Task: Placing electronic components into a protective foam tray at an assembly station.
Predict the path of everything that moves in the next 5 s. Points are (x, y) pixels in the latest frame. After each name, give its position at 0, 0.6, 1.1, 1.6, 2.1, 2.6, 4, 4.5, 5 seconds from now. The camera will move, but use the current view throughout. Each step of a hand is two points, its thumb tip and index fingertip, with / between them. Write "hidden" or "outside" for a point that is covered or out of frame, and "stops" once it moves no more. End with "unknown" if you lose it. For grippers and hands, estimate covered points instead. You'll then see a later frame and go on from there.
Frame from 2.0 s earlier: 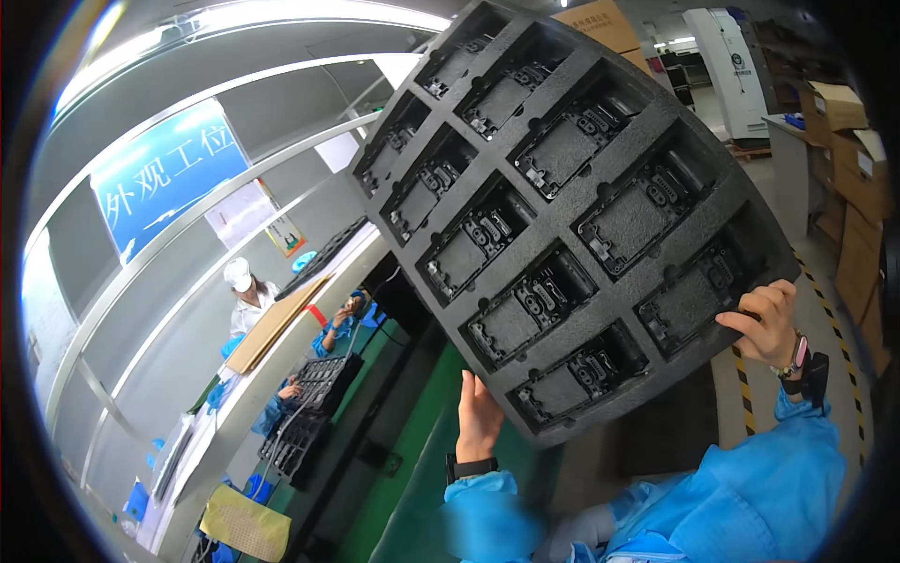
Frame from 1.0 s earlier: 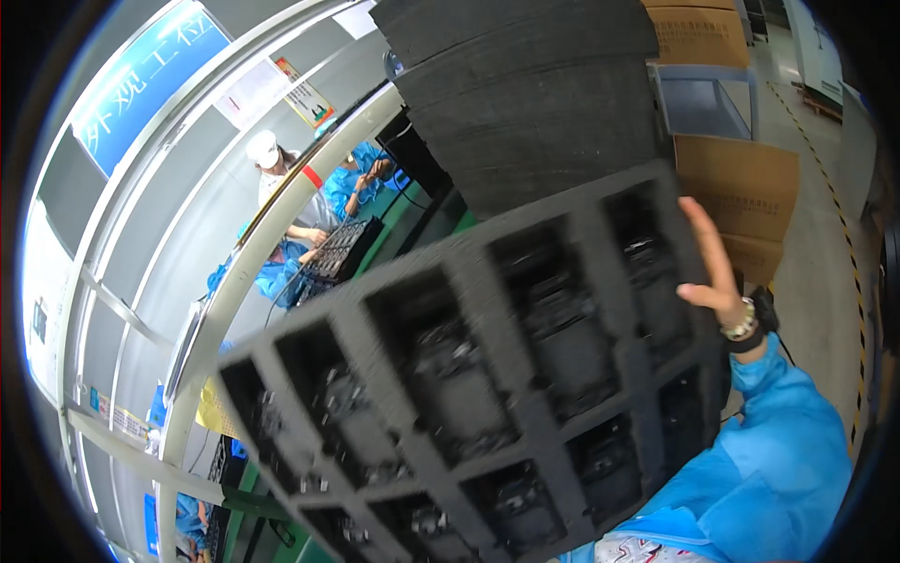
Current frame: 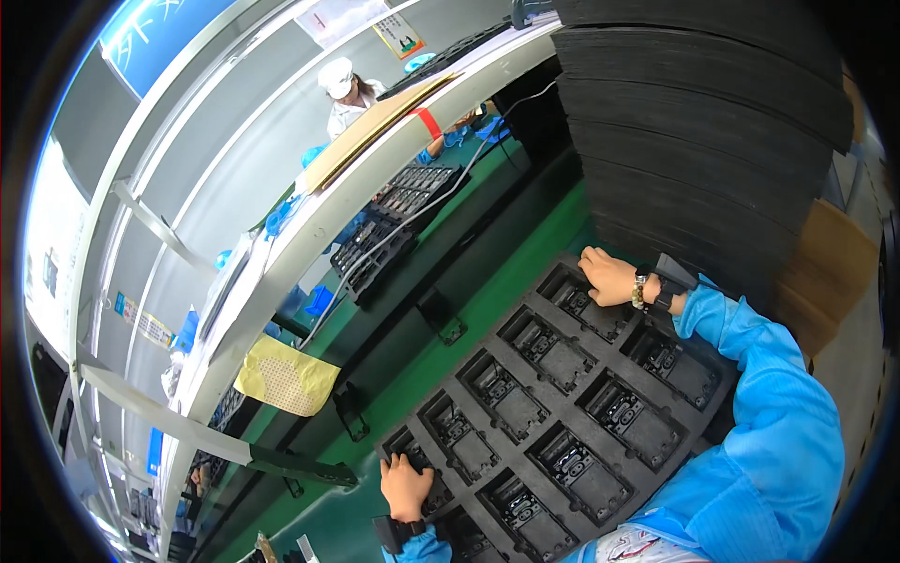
black foam tray: (560, 415) (542, 430) stops
black plastic device housing: (418, 474) (410, 473) (373, 418) (455, 374) (467, 368) (463, 365) (423, 379) (412, 388) (420, 391)
black plastic device housing: (579, 300) (579, 300) (579, 300) (579, 300) (579, 300) (579, 300) (457, 347) (459, 354) (460, 356)
left hand: (426, 472)/(401, 457) (408, 476)/(402, 459) (361, 436)/(359, 395) (456, 387)/(441, 363) (465, 380)/(450, 357) (460, 370)/(450, 351) (448, 392)/(421, 367) (398, 395)/(419, 369) (389, 397)/(423, 368)
right hand: (588, 294)/(585, 269) (584, 282)/(576, 263) (603, 298)/(577, 263) (600, 288)/(581, 267) (597, 285)/(589, 272) (594, 278)/(587, 269) (466, 349)/(444, 327) (466, 364)/(449, 332) (470, 364)/(449, 333)

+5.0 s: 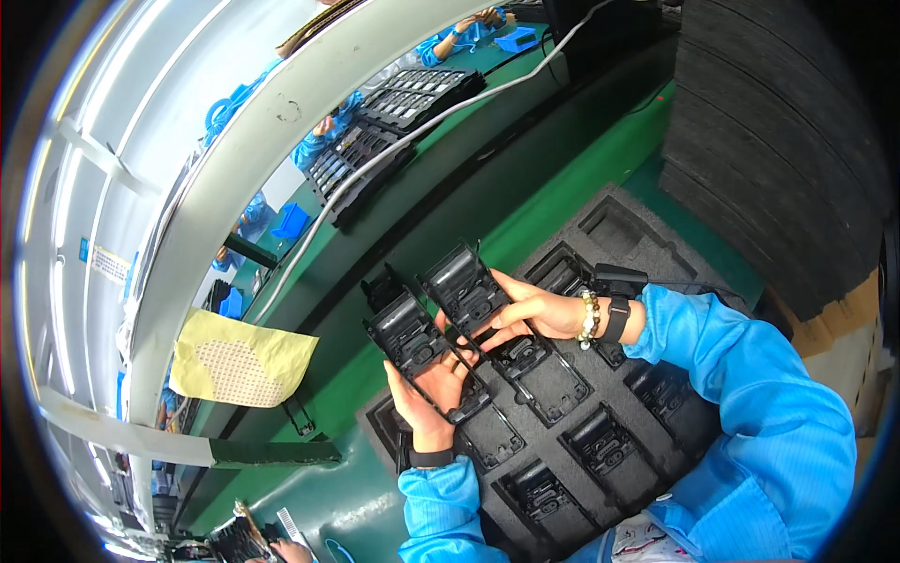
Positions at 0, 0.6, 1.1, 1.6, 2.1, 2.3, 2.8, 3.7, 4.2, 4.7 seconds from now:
black plastic device housing: (422, 352) (426, 351) (425, 349) (426, 348) (429, 352) (424, 351) (425, 353) (445, 341) (439, 349) (451, 350)
black plastic device housing: (481, 307) (479, 306) (474, 305) (476, 304) (478, 305) (476, 304) (484, 272) (461, 306) (452, 313) (461, 291)
left hand: (380, 359)/(423, 317) (389, 362)/(436, 321) (390, 361)/(433, 321) (392, 360)/(434, 320) (391, 362)/(433, 323) (385, 365)/(432, 327) (397, 380)/(428, 320) (438, 381)/(463, 341) (437, 377)/(463, 339) (430, 376)/(464, 337)
right hand: (495, 319)/(462, 270) (490, 276)/(457, 272) (490, 274)/(454, 276) (490, 273)/(455, 283) (493, 274)/(456, 282) (496, 278)/(459, 270) (515, 246)/(497, 216) (484, 368)/(477, 356) (487, 369)/(482, 360) (487, 363)/(481, 352)

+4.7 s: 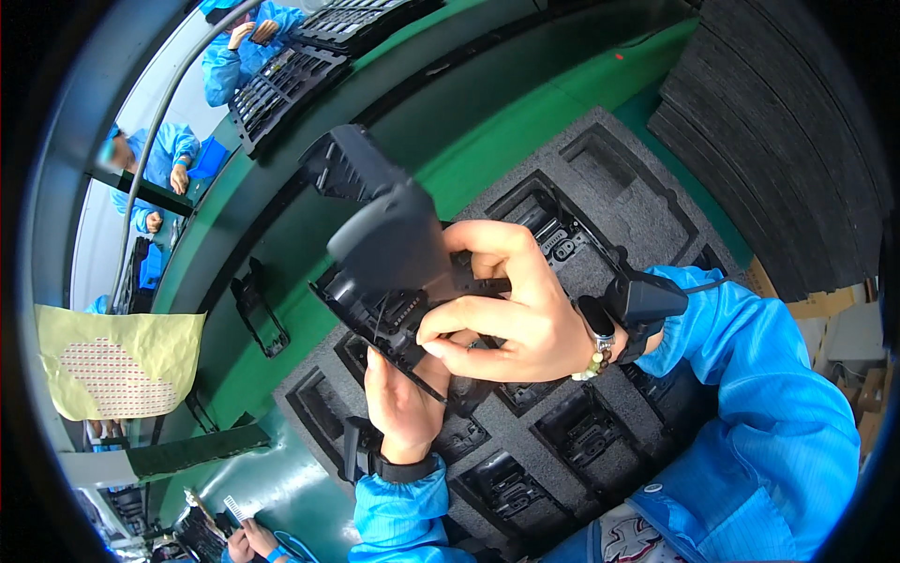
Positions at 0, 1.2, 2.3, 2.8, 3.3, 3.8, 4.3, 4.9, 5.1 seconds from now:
black plastic device housing: (387, 317) (389, 335) (388, 335) (462, 359) (486, 398) (326, 328) (365, 319) (362, 322) (338, 311)
black plastic device housing: (401, 232) (398, 234) (398, 230) (478, 132) (428, 180) (414, 233) (418, 229) (415, 248) (411, 233)
left hand: (360, 355)/(405, 297) (364, 368)/(411, 310) (372, 363)/(415, 312) (388, 378)/(469, 288) (427, 468)/(528, 338) (284, 347)/(299, 276) (350, 328)/(326, 280) (346, 326)/(371, 283) (324, 316)/(343, 294)
right hand: (442, 340)/(434, 327) (437, 353)/(434, 333) (436, 344)/(431, 330) (504, 174)/(490, 154) (476, 192)/(447, 163) (452, 216)/(427, 189) (450, 216)/(422, 198) (442, 253)/(387, 263) (446, 206)/(399, 229)

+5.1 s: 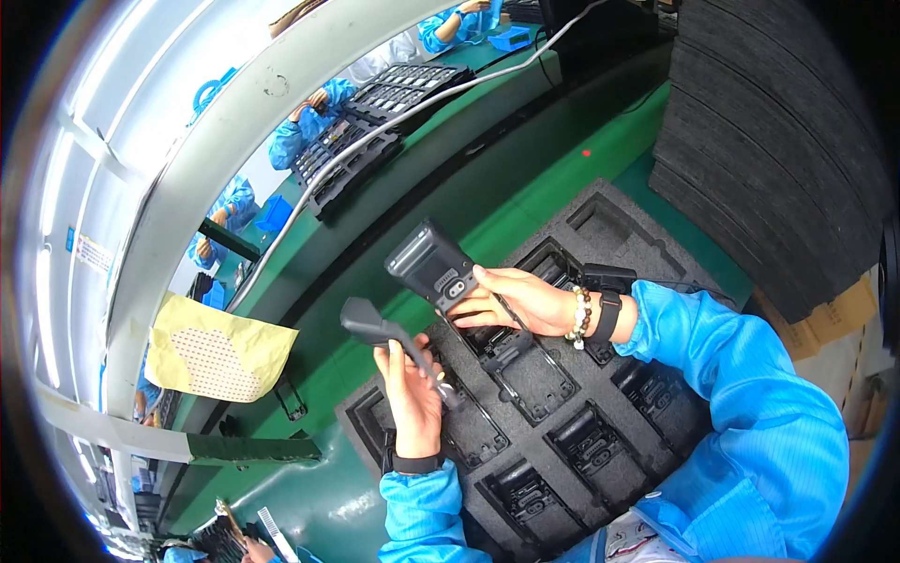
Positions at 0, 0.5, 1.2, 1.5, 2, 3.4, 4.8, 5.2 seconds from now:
black plastic device housing: (397, 342) (405, 327) (404, 339) (414, 329) (413, 335) (327, 350) stops
black plastic device housing: (453, 286) (450, 280) (488, 242) (473, 265) (456, 289) (461, 259) (443, 235) (443, 235)
black plastic device housing: (471, 425) (471, 425) (471, 425) (471, 425) (471, 425) (471, 425) (471, 425) (427, 441)
black plastic device housing: (558, 272) (558, 272) (558, 272) (558, 272) (558, 272) (558, 272) (558, 272) (577, 274)
left hand: (386, 344)/(401, 330) (386, 345)/(383, 330) (370, 351)/(395, 317) (407, 349)/(385, 322) (445, 368)/(380, 325) (393, 321)/(390, 309) (437, 413)/(409, 389) (433, 386)/(434, 383)
right hand: (477, 266)/(445, 283) (477, 262)/(460, 280) (487, 254)/(458, 268) (482, 251)/(456, 289) (479, 351)/(443, 283) (479, 243)/(467, 253) (600, 297)/(585, 252) (570, 255)/(564, 253)

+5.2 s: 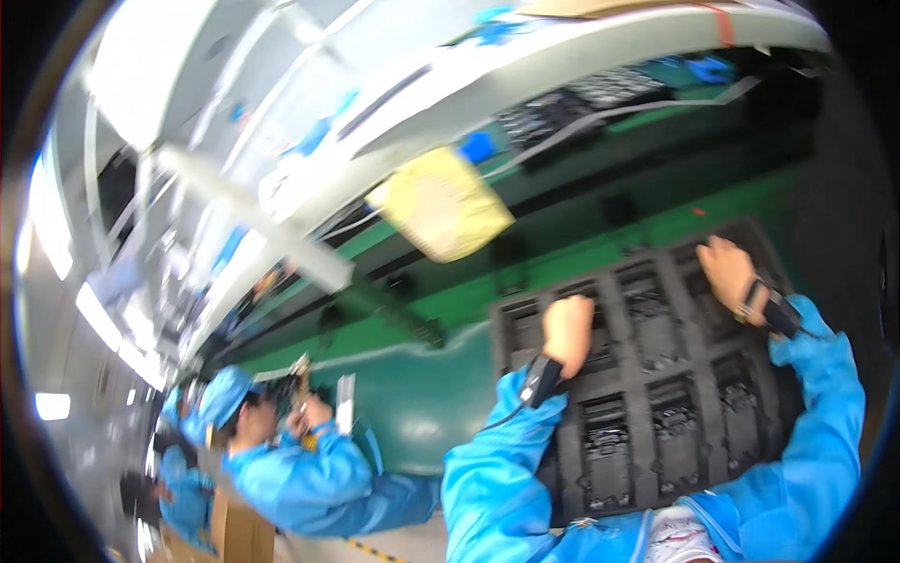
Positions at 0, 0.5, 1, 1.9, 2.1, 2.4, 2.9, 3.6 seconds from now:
black plastic device housing: (584, 327) (534, 277) (568, 288) (578, 308) (575, 305) (572, 304) (571, 308) (611, 268)
black plastic device housing: (714, 289) (659, 220) (647, 248) (644, 253) stops
left hand: (577, 322)/(579, 319) (567, 278)/(557, 247) (602, 279)/(592, 249) (590, 273)/(599, 257) (585, 273)/(600, 257) (582, 271)/(601, 260) (582, 272)/(604, 259) (557, 263)/(597, 257)
right hand: (715, 266)/(711, 262) (672, 237)/(653, 204) (652, 256)/(633, 235) (649, 260)/(628, 245) (649, 258)/(628, 244) (649, 260)/(627, 246) (650, 260)/(629, 246) (659, 224)/(626, 235)

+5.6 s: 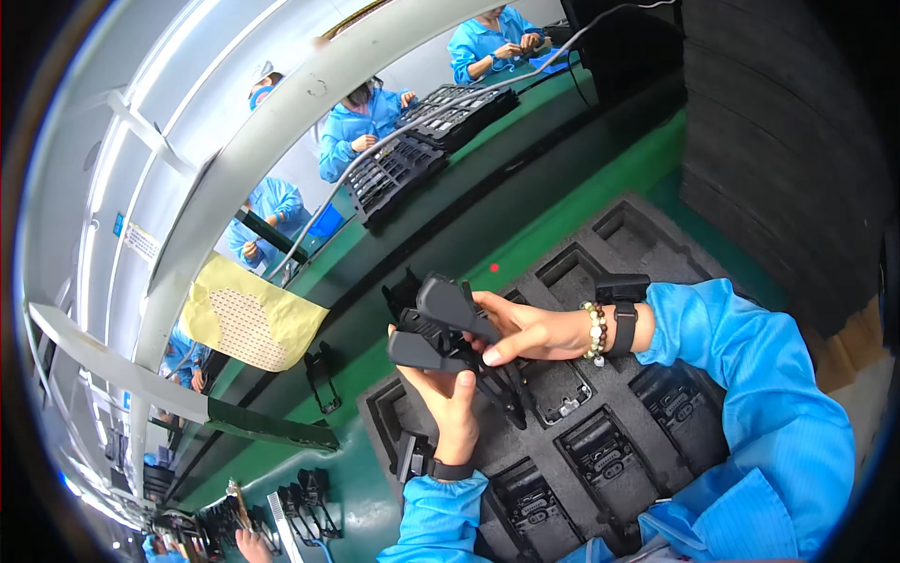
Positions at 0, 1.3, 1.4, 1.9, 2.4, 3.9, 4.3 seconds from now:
black plastic device housing: (443, 363) (454, 323) (453, 324) (444, 332) (430, 345) stops
black plastic device housing: (467, 321) (486, 277) (485, 278) (484, 283) (466, 293) (464, 282) (461, 305)
left hand: (472, 373)/(397, 333) (431, 332)/(445, 326) (430, 333)/(444, 326) (417, 336)/(432, 329) (401, 355)/(409, 329) (457, 359)/(411, 325) (465, 368)/(432, 327)
right hand: (489, 363)/(450, 308) (500, 254)/(493, 272) (500, 254)/(493, 272) (494, 258)/(488, 276) (487, 271)/(475, 292) (478, 289)/(459, 319) (484, 352)/(453, 305)

